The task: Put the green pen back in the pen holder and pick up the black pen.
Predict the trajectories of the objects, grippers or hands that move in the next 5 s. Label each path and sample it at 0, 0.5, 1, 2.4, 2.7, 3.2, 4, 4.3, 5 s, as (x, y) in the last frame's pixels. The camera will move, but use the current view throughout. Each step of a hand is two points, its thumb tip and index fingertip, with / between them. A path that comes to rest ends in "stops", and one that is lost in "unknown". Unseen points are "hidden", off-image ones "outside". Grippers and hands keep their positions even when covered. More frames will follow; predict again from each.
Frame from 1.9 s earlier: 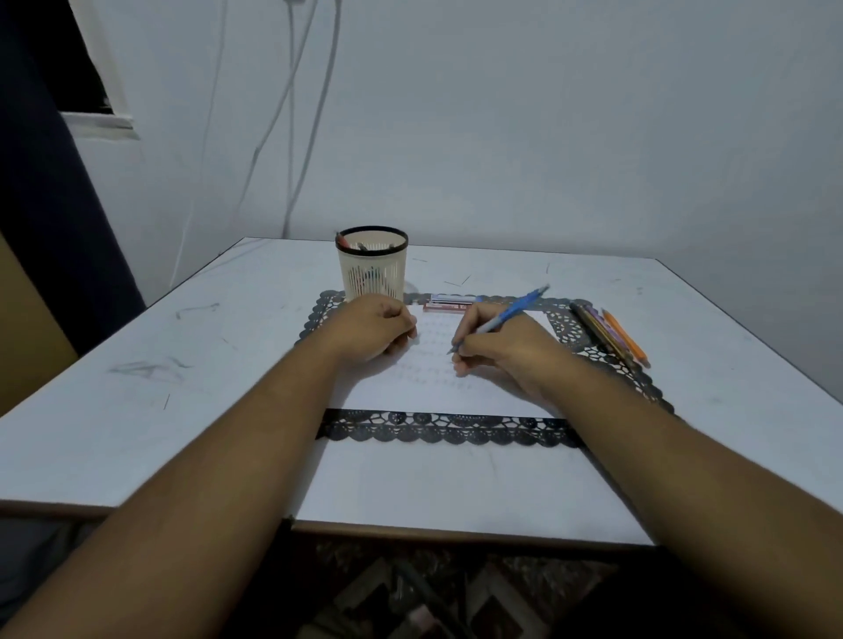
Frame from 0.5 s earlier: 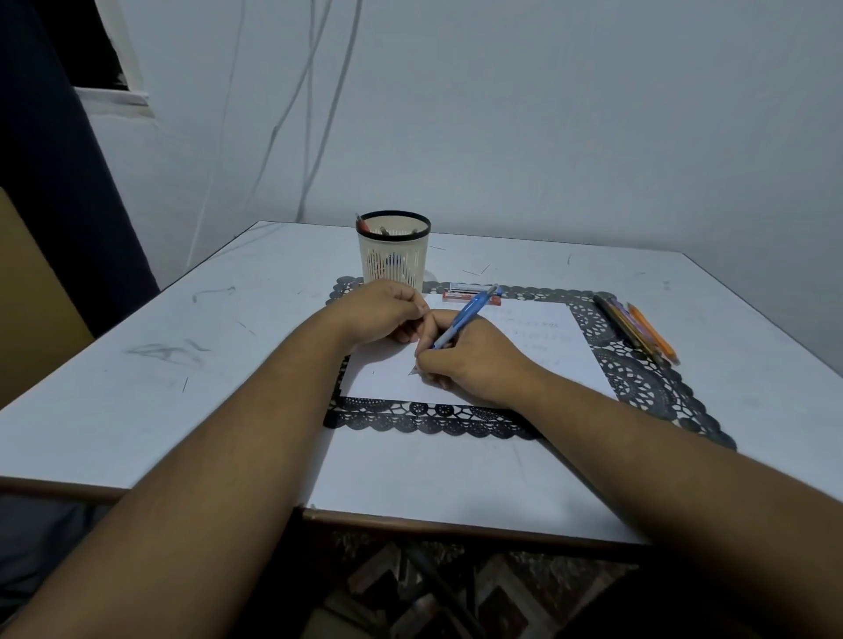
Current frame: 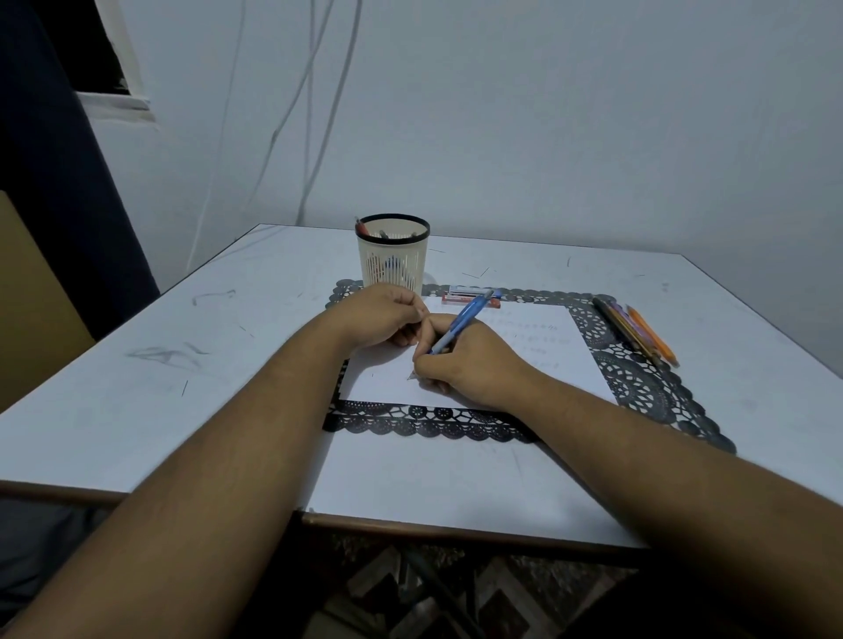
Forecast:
blue mechanical pencil: (456, 328) (463, 328) (462, 328) (466, 333) (477, 329) (476, 331) (572, 286) (574, 280) (463, 170)
left hand: (411, 316)/(419, 330) (413, 313)/(422, 328) (413, 315)/(422, 330) (414, 313)/(425, 330) (414, 315)/(426, 331) (414, 312)/(426, 331) (412, 277)/(424, 297) (362, 239)/(367, 234) (413, 283)/(371, 240)
right hand: (419, 367)/(426, 363) (427, 368)/(433, 363) (428, 365)/(433, 363) (431, 368)/(441, 367) (441, 367)/(453, 365) (439, 369)/(450, 366) (542, 291)/(531, 288) (551, 287)/(555, 277) (474, 162)/(484, 129)

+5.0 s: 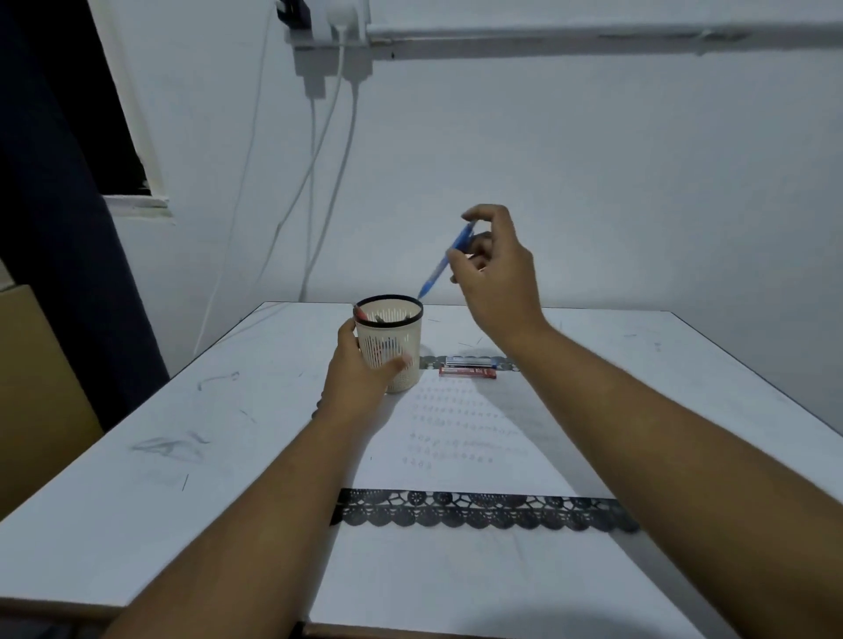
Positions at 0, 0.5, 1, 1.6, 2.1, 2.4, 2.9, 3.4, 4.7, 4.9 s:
blue mechanical pencil: (447, 260) (410, 301) hidden hidden hidden hidden hidden hidden hidden hidden
black mechanical pencil: (611, 392) (611, 392) (611, 392) (611, 392) (611, 392) (602, 381) (605, 386) (559, 394) (454, 417) (449, 416)
left hand: (407, 359)/(367, 320) (407, 358)/(365, 318) (408, 350)/(347, 298) (475, 384)/(445, 412) (464, 404)/(443, 424) (465, 405)/(444, 424) (464, 409)/(444, 426) (465, 409)/(445, 427) (448, 414)/(455, 413) (441, 412)/(450, 413)
right hand: (456, 253)/(462, 225) (416, 282)/(407, 281) (439, 293)/(427, 291) (491, 400)/(514, 420) (501, 394)/(515, 410) (609, 384)/(620, 386) (604, 394)/(623, 390) (560, 402)/(573, 391) (510, 407)/(500, 409) (503, 413)/(501, 412)

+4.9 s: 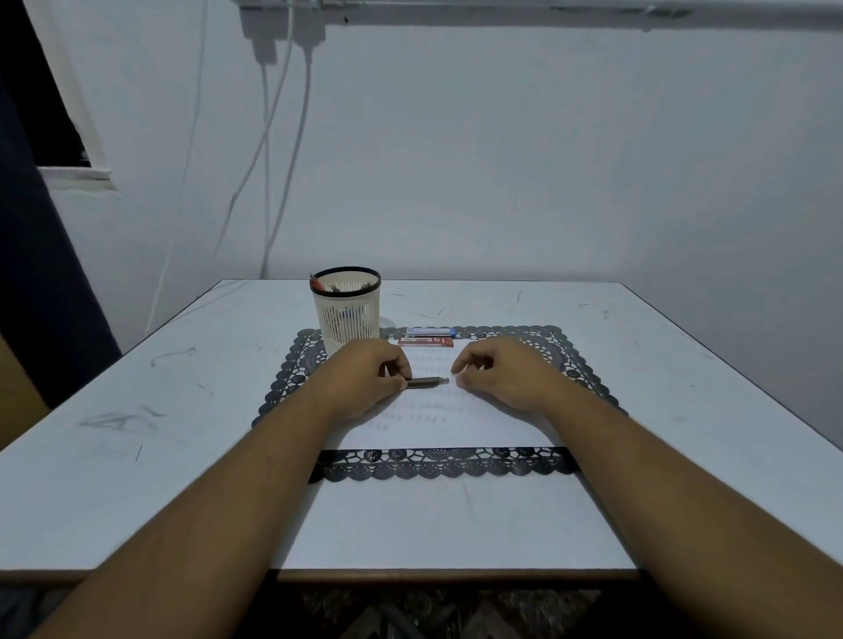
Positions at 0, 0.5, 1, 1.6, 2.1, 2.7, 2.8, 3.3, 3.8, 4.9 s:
left hand: (399, 379)/(408, 379) (402, 382)/(409, 383) (406, 382)/(412, 383) (404, 383)/(411, 384) (404, 384)/(411, 386) (417, 384)/(422, 385) (417, 383)/(422, 383) (412, 386)/(419, 385) (415, 344)/(415, 310) (413, 337)/(412, 322)
right hand: (458, 378)/(456, 377) (453, 381)/(453, 387) (450, 373)/(453, 380) (455, 385)/(454, 387) (457, 378)/(460, 383) (464, 326)/(454, 325) (461, 321)/(451, 312) (460, 334)/(453, 336) (438, 323)/(435, 322) (435, 323)/(431, 330)

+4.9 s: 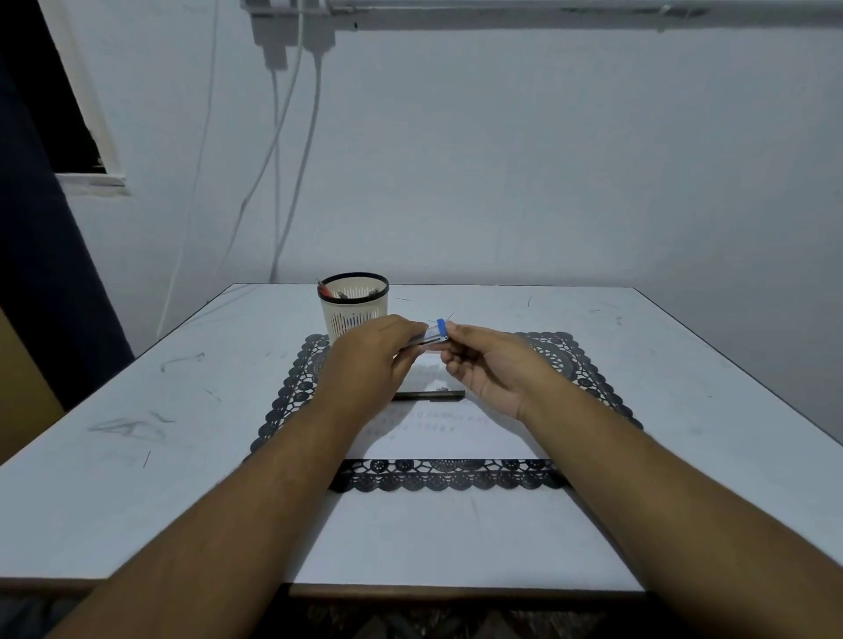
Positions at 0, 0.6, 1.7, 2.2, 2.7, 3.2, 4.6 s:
clear lead case with blue cap: (424, 335) (413, 329) (415, 339) (413, 338) (414, 339) (414, 340) (398, 312)
left hand: (420, 344)/(420, 329) (421, 338)/(419, 323) (422, 353)/(412, 336) (421, 352)/(410, 336) (422, 354)/(414, 337) (423, 353)/(414, 335) (409, 318)/(388, 285)
right hand: (443, 330)/(439, 337) (437, 343)/(433, 343) (445, 326)/(444, 328) (446, 326)/(448, 324) (446, 324)/(446, 321) (445, 319)/(445, 315) (479, 310)/(476, 311)

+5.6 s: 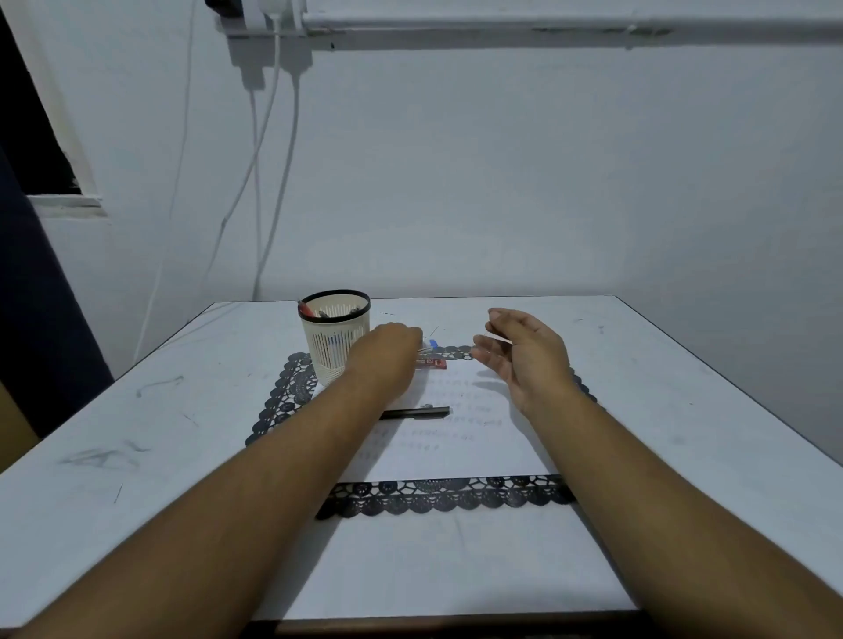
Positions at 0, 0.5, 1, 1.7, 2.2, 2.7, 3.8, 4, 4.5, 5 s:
black mechanical pencil: (407, 414) (407, 414) (411, 414) (405, 377) (430, 415) (432, 394) (417, 368) stops
left hand: (396, 347)/(412, 347) (421, 344)/(426, 349) (408, 415)/(414, 413) (395, 384)/(403, 380) (439, 419)/(432, 426) (440, 393)/(437, 394) (426, 374)/(436, 377) stops
right hand: (488, 318)/(487, 318) (497, 317)/(494, 318) (484, 330)/(482, 331) (468, 322)/(466, 324) (489, 320)/(487, 321) (489, 320)/(486, 321) (486, 301)/(485, 300) (487, 299)/(486, 298) (476, 303)/(480, 300) (469, 307)/(480, 297)

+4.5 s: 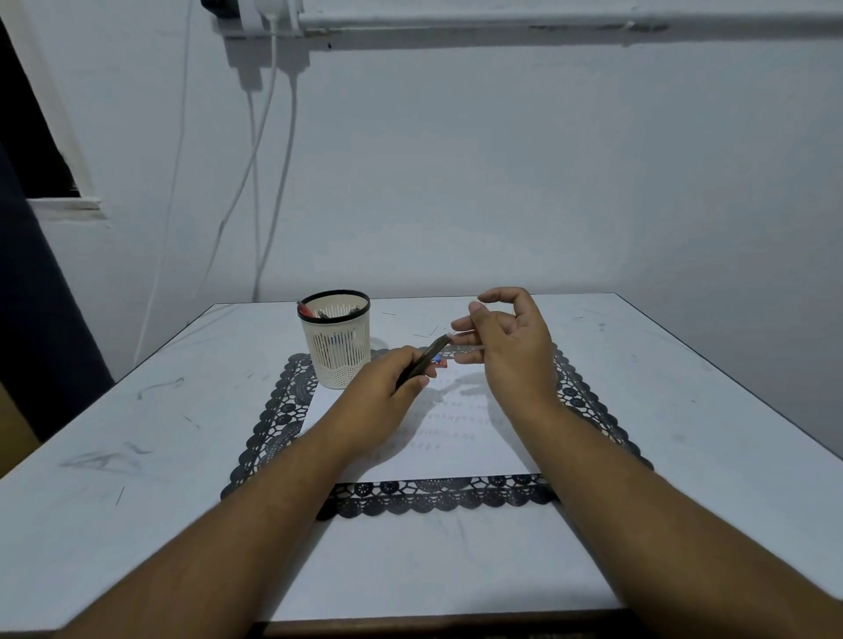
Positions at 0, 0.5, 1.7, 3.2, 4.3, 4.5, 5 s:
black mechanical pencil: (416, 366) (417, 365) (411, 363) (401, 363) (399, 369) (396, 356) (394, 352)
left hand: (427, 373)/(436, 376) (427, 374)/(436, 376) (424, 369)/(432, 369) (408, 370)/(419, 373) (405, 373)/(416, 373) (414, 360)/(416, 358) (415, 358)/(417, 358)
right hand: (475, 302)/(479, 299) (467, 306)/(478, 297) (453, 324)/(439, 330) (444, 340)/(447, 344) (436, 353)/(442, 356) (433, 348)/(434, 348) (417, 376)/(414, 370)

